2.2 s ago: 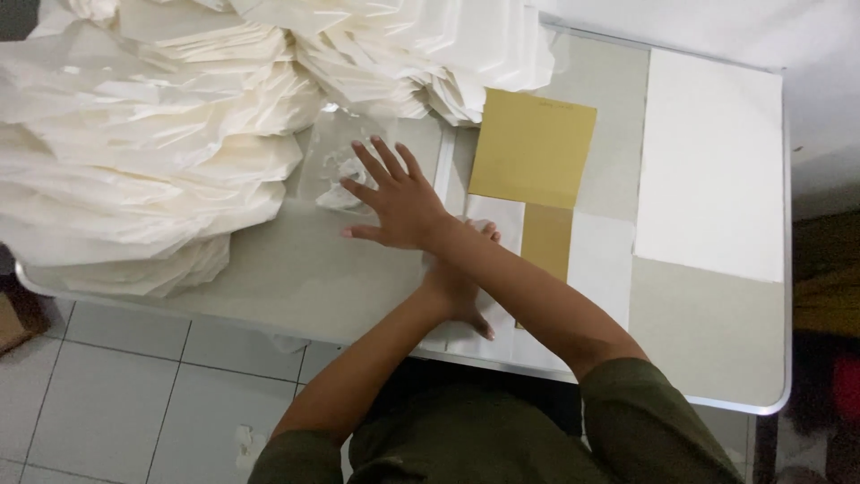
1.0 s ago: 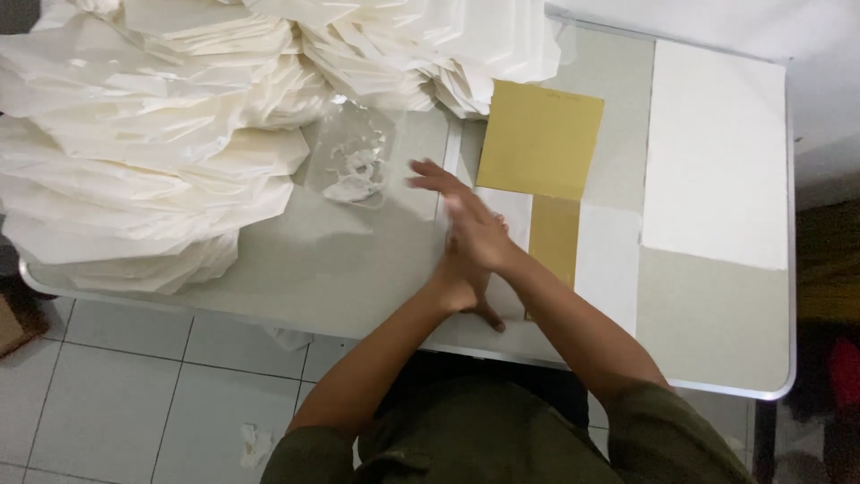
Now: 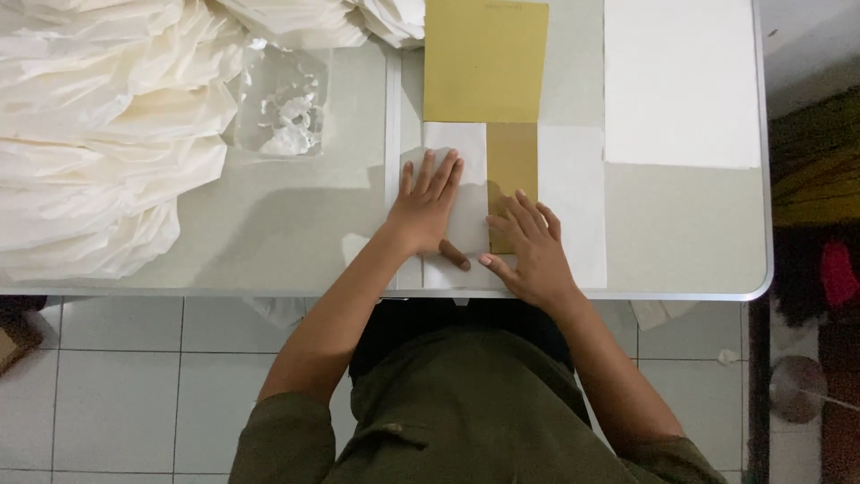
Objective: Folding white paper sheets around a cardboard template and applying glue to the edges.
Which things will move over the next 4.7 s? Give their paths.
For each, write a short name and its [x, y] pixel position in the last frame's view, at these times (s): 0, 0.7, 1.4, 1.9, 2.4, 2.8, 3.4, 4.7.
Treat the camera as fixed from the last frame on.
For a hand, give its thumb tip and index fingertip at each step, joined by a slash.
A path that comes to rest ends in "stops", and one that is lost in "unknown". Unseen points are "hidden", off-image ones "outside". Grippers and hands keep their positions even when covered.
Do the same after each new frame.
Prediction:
right hand: [477, 257]/[489, 221] [468, 264]/[483, 229] [464, 275]/[481, 227] [466, 279]/[481, 233] [470, 300]/[477, 248] [467, 315]/[478, 265] [472, 333]/[481, 281] [466, 344]/[479, 273]

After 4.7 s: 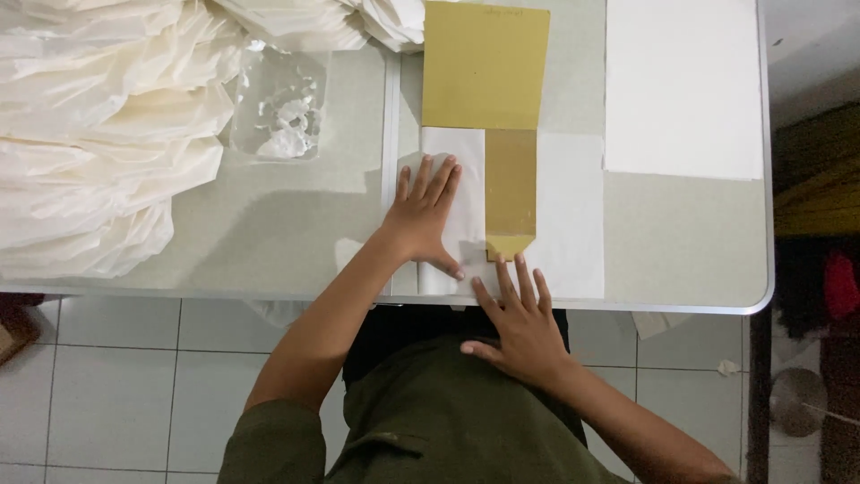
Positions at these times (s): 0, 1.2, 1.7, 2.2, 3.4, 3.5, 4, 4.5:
white paper sheet: [511, 214] [508, 215] [505, 214] [477, 213] [472, 210] stops
left hand: [468, 282]/[459, 170] [467, 282]/[457, 170] [466, 284]/[458, 170] [463, 282]/[458, 171] [477, 243]/[455, 169] stops
right hand: [457, 352]/[473, 281] [573, 222]/[645, 177] [559, 204]/[602, 141] [483, 207]/[498, 149] [478, 217]/[489, 148] [477, 211]/[485, 143] [483, 128]/[474, 65] [488, 192]/[478, 136]

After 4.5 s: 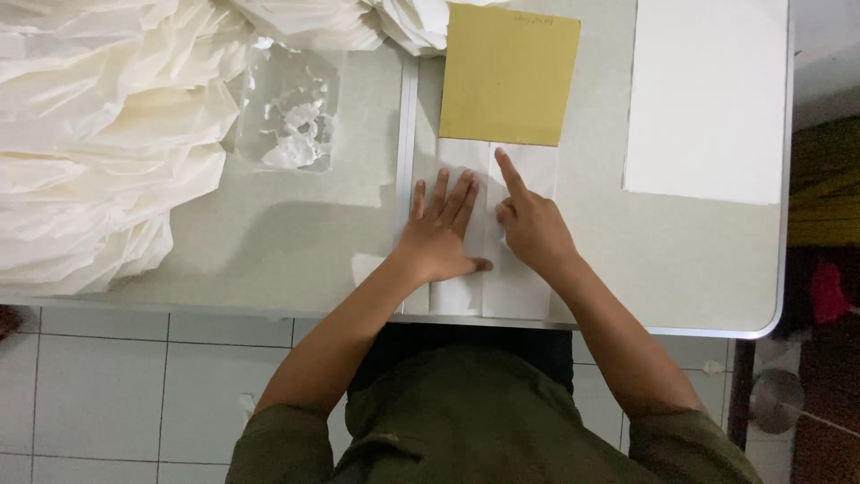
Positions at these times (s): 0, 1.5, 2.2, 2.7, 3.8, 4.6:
left hand: [493, 265]/[477, 182] [487, 209]/[472, 176] [492, 221]/[475, 176] [494, 219]/[477, 177] [525, 260]/[509, 205] [484, 258]/[474, 208]
right hand: [508, 209]/[500, 151] [497, 229]/[507, 169] [492, 286]/[488, 236] [483, 278]/[479, 230] [565, 240]/[593, 216] [544, 244]/[571, 216]

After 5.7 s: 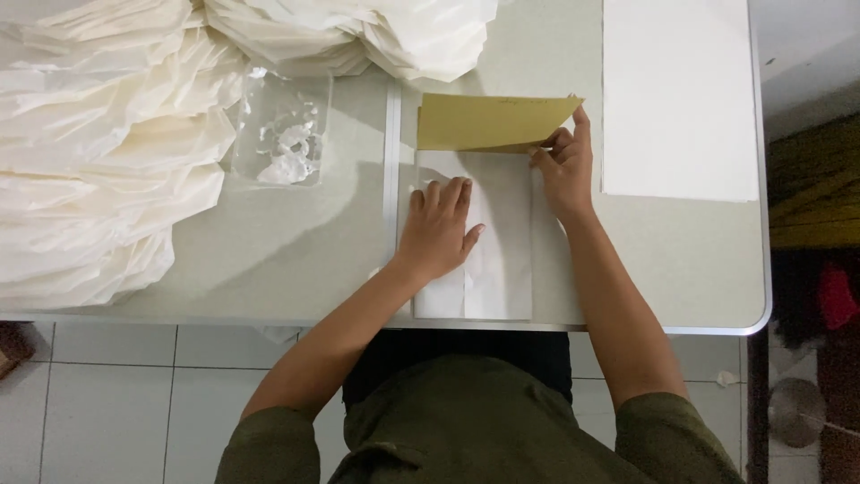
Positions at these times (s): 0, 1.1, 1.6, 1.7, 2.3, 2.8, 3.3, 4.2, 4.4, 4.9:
yellow cardboard template: [493, 125] [486, 189] [498, 187] [507, 166] [561, 122] [547, 131] [494, 172] [483, 148] [483, 144] [492, 154]
white paper sheet: [474, 235] [471, 265] [465, 262] [453, 238] [445, 140] [443, 163] [433, 247] [482, 236] [482, 234] [481, 249]
left hand: [480, 225]/[468, 187] [472, 197]/[468, 152] [469, 185]/[464, 139] [410, 155]/[419, 128] [419, 152]/[403, 176] [385, 135]/[394, 130] [435, 203]/[451, 196] [444, 192]/[445, 149] [444, 187]/[446, 146] [446, 181]/[460, 146]
right hand: [535, 152]/[578, 102] [499, 140]/[513, 97] [532, 123]/[577, 83] [572, 110]/[616, 89] [650, 113]/[681, 106] [631, 108]/[653, 98] [562, 115]/[601, 86] [520, 150]/[527, 106] [514, 153]/[524, 109] [501, 254]/[510, 175]

